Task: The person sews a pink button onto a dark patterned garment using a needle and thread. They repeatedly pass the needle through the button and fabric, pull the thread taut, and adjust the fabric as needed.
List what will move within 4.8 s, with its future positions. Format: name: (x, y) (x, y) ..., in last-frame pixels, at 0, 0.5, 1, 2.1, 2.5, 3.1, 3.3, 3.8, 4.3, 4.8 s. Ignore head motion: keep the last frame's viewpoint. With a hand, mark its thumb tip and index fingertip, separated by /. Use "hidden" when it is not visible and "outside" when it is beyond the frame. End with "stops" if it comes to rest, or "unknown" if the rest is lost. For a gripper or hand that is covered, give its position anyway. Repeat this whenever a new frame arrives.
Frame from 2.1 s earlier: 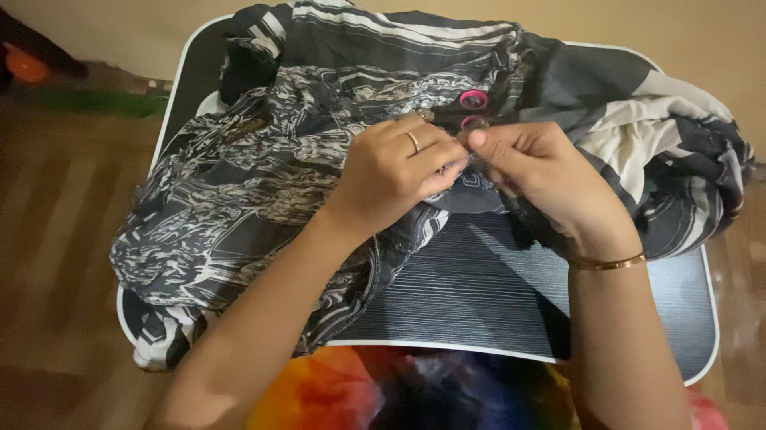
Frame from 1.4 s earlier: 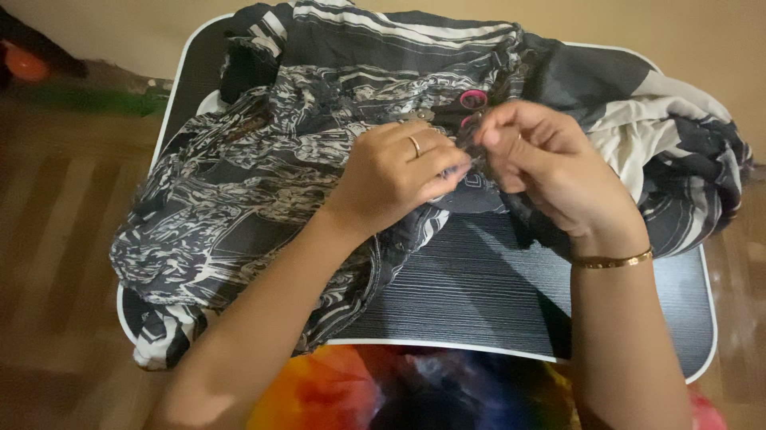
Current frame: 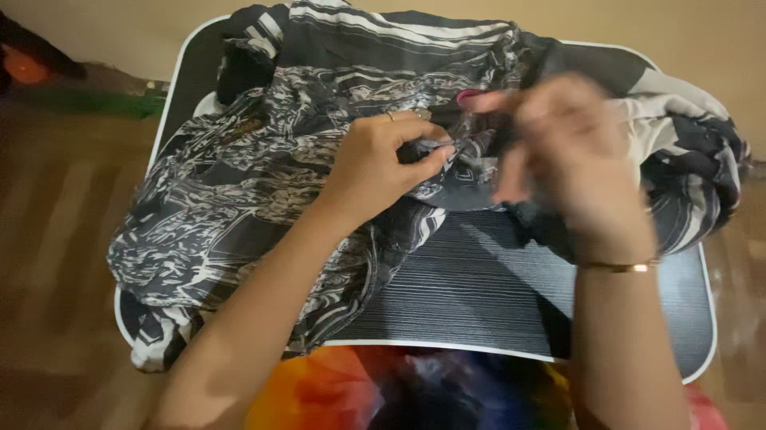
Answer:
sewing needle with thread: hidden (459, 146) (457, 149) (458, 138) (458, 133) (466, 118) (459, 134) (454, 142) (454, 133) (459, 137)
left hand: (450, 154)/(441, 141) (443, 155)/(440, 143) (448, 157)/(444, 145) (457, 152)/(447, 145) (440, 132)/(436, 119) (435, 127)/(430, 113) (436, 133)/(433, 120) (444, 142)/(442, 133) stops
right hand: (541, 109)/(535, 121) (465, 160)/(471, 168) (460, 158)/(469, 165) (465, 131)/(489, 131) (466, 141)/(458, 124) (466, 140)/(457, 150) (461, 154)/(464, 162) (461, 160)/(463, 167) (454, 162)/(455, 156) (468, 158)/(484, 127)

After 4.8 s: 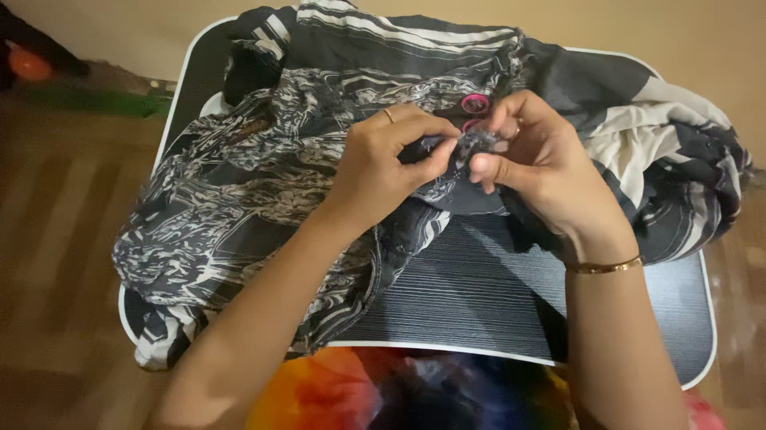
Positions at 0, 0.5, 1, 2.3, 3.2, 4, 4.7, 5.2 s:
left hand: (451, 147)/(451, 135) (459, 157)/(452, 148) (447, 154)/(442, 151) (429, 131)/(427, 130) (445, 140)/(442, 136) (450, 139)/(446, 136) (459, 157)/(453, 147) (451, 156)/(453, 143)
right hand: (475, 160)/(491, 130) (484, 133)/(467, 141) (690, 62)/(663, 79) (493, 133)/(490, 124) (476, 142)/(467, 139) (461, 155)/(463, 142) (482, 138)/(478, 128) (478, 143)/(475, 138)

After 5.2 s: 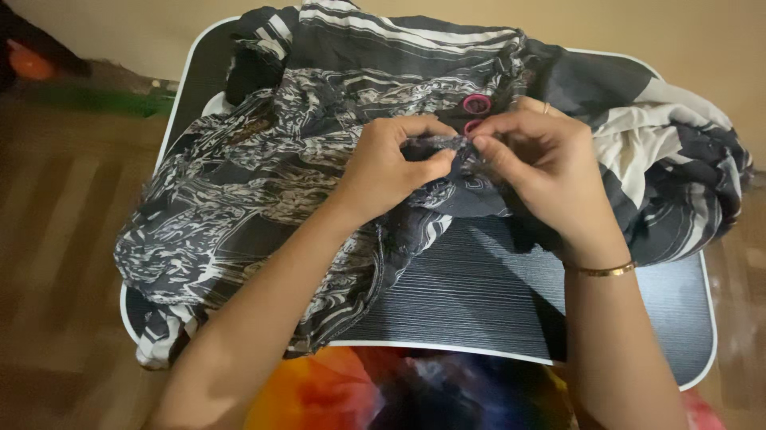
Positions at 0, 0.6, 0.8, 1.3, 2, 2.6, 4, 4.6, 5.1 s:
left hand: (452, 156)/(454, 142) (456, 149)/(455, 147) (455, 149)/(453, 145) (457, 159)/(455, 156) (455, 154)/(451, 153) (454, 179)/(450, 164) (452, 151)/(449, 151) (449, 155)/(451, 146) (446, 151)/(444, 140)
right hand: (479, 143)/(476, 138) (482, 153)/(482, 137) (474, 152)/(475, 137) (478, 146)/(484, 137) (479, 153)/(476, 140) (483, 148)/(490, 137) (566, 96)/(571, 105) (528, 134)/(506, 124) (470, 152)/(451, 134)

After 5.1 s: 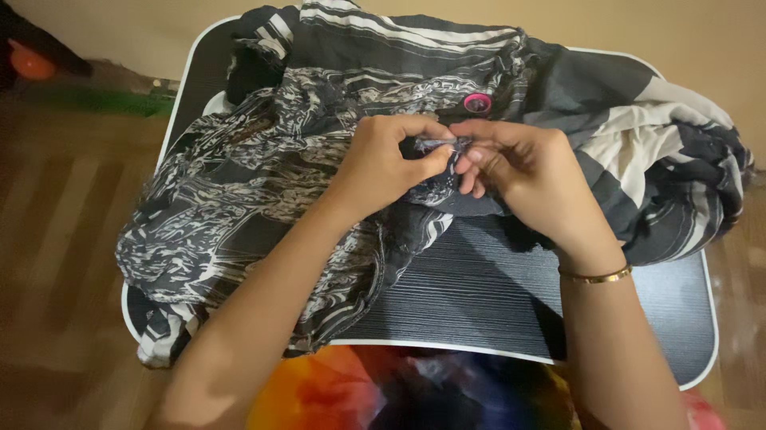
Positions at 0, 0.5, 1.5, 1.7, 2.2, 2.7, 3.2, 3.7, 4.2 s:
sewing needle with thread: (458, 142) (457, 140) (460, 137) (460, 138) (461, 134) (462, 130) (463, 138) (469, 150) (476, 162)
left hand: (448, 150)/(447, 138) (448, 148)/(445, 137) (449, 146)/(450, 131) (450, 145)/(449, 130) (454, 151)/(449, 143) (452, 138)/(449, 124) (451, 146)/(449, 138) (455, 159)/(448, 155) (466, 183)/(462, 177)
right hand: (473, 151)/(454, 132) (477, 153)/(463, 134) (475, 152)/(465, 131) (473, 151)/(464, 133) (467, 140)/(473, 138) (465, 153)/(471, 128) (473, 144)/(489, 124) (493, 125)/(510, 78) (474, 153)/(480, 109)

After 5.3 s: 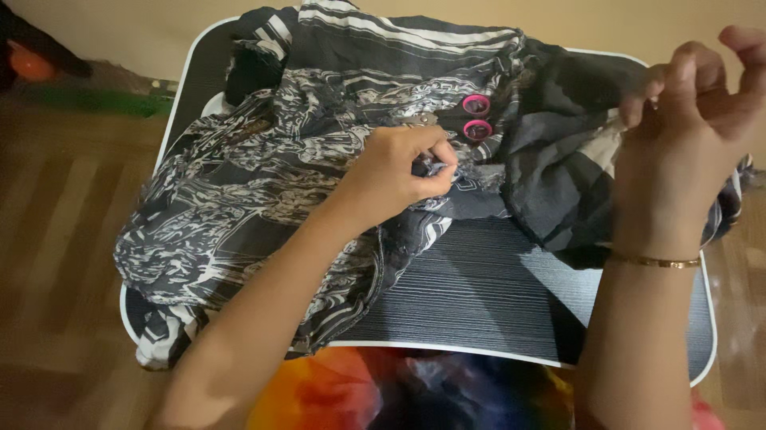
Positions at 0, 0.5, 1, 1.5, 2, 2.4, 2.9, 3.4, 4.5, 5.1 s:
sewing needle with thread: hidden (461, 145) hidden hidden hidden hidden hidden hidden (448, 158) (449, 151)
left hand: (451, 174)/(446, 163) (450, 156)/(437, 148) (455, 158)/(455, 116) (441, 160)/(444, 124) (441, 156)/(441, 124) (455, 155)/(451, 129) (446, 140)/(450, 134) (434, 143)/(446, 115) (437, 143)/(445, 104) (440, 145)/(449, 102)
right hand: (672, 88)/(710, 59) (468, 160)/(482, 90) (473, 153)/(489, 88) (514, 139)/(524, 135) (526, 124)/(566, 101) (468, 162)/(477, 135) (498, 152)/(499, 99) (472, 146)/(482, 117) (455, 163)/(448, 162) (453, 166)/(450, 170)

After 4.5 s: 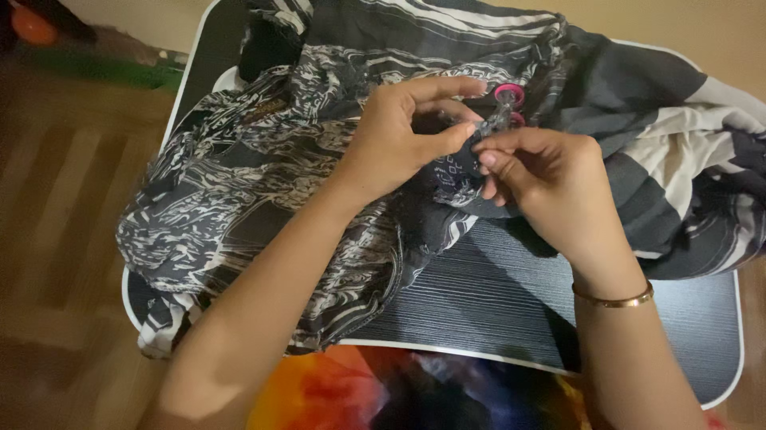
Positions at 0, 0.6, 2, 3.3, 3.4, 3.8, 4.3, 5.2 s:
sewing needle with thread: (476, 147) (478, 140) (482, 128) (493, 132) (489, 134) (491, 128) (524, 112) hidden
left hand: (467, 130)/(478, 87) (470, 132)/(483, 86) (476, 134)/(471, 92) (477, 144)/(479, 112) (477, 147)/(475, 115) (480, 147)/(481, 104) (481, 145)/(493, 93) (470, 133)/(476, 99)
right hand: (485, 153)/(477, 152) (481, 156)/(477, 161) (486, 147)/(500, 161) (516, 116)/(480, 136) (508, 116)/(482, 147) (512, 127)/(503, 126) (550, 109)/(546, 115) (711, 71)/(690, 86)

